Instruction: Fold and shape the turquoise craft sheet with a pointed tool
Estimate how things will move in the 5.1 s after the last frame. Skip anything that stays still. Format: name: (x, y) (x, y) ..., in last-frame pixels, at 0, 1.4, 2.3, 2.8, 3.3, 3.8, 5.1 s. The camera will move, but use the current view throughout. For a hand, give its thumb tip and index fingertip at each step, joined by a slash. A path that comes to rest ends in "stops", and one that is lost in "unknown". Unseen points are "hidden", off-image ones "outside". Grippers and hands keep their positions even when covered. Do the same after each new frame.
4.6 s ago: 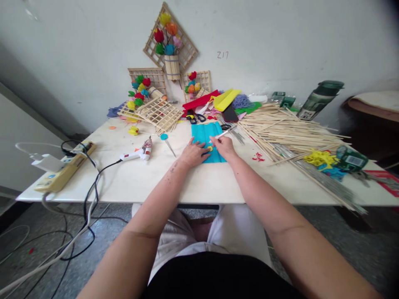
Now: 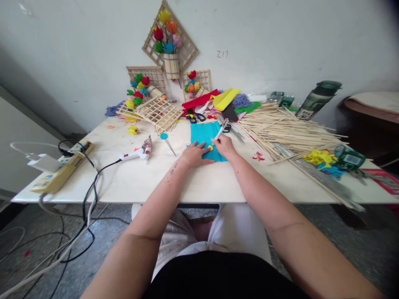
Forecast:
left hand: (213, 163)/(210, 148) (212, 163)/(211, 148) (211, 158)/(210, 149) (211, 158)/(210, 149) (211, 159)/(210, 149) (208, 156)/(208, 149) (209, 155)/(209, 148)

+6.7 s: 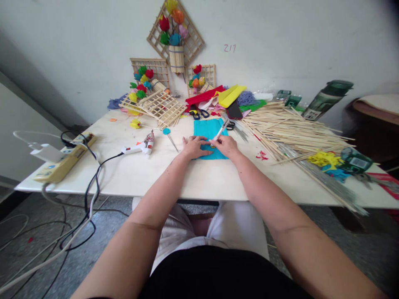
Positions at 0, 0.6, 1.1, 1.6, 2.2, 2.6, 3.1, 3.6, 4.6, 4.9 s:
white pen: (221, 132) (224, 129) (223, 132) (222, 133) (222, 133) (221, 134) (220, 137) (223, 139) (211, 149) (210, 153)
small yellow petal template: (213, 146) (213, 145) (212, 144) (211, 143) (209, 142) (204, 140) (205, 143) (204, 140) (203, 143) (203, 145)
left hand: (211, 153)/(211, 145) (212, 145)/(211, 144) (214, 146)/(208, 147) (212, 146)/(209, 140) (209, 141)/(207, 143) (202, 141)/(201, 142) (202, 144)/(201, 145) (201, 141)/(200, 142) (202, 151)/(201, 142) (201, 152)/(201, 145)
right hand: (210, 140)/(212, 142) (213, 136)/(214, 139) (213, 135)/(212, 135) (213, 135)/(213, 135) (213, 135)/(211, 135) (212, 135)/(210, 135) (212, 133)/(210, 129) (211, 137)/(208, 135) (208, 142)/(203, 139) (208, 144)/(200, 142)

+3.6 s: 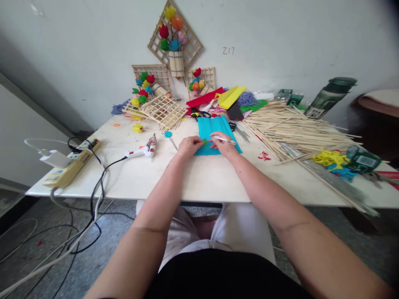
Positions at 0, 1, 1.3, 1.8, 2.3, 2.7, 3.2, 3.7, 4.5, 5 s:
white pen: (224, 140) (213, 151) stops
small yellow petal template: (205, 142) (205, 144) (205, 147) (205, 149) stops
left hand: (203, 143)/(201, 144) (204, 153)/(203, 144) (203, 154)/(203, 147) (203, 154)/(202, 148) (203, 154)/(202, 149) (201, 154)/(203, 149) (199, 152)/(202, 149) stops
right hand: (213, 139)/(209, 136) (209, 144)/(204, 141) (209, 146)/(202, 144) (210, 148)/(203, 145) (209, 147)/(202, 146) (210, 149)/(204, 147) stops

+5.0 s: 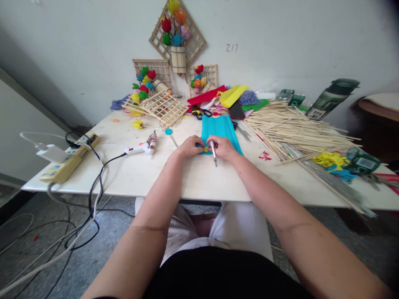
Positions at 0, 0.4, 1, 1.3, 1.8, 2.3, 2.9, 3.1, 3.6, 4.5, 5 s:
white pen: (213, 151) (220, 139) (220, 136) (217, 136) (214, 135) stops
right hand: (210, 149)/(206, 144) (212, 138)/(210, 136) (208, 144)/(207, 144) (207, 144)/(206, 143) (204, 144)/(205, 143) stops

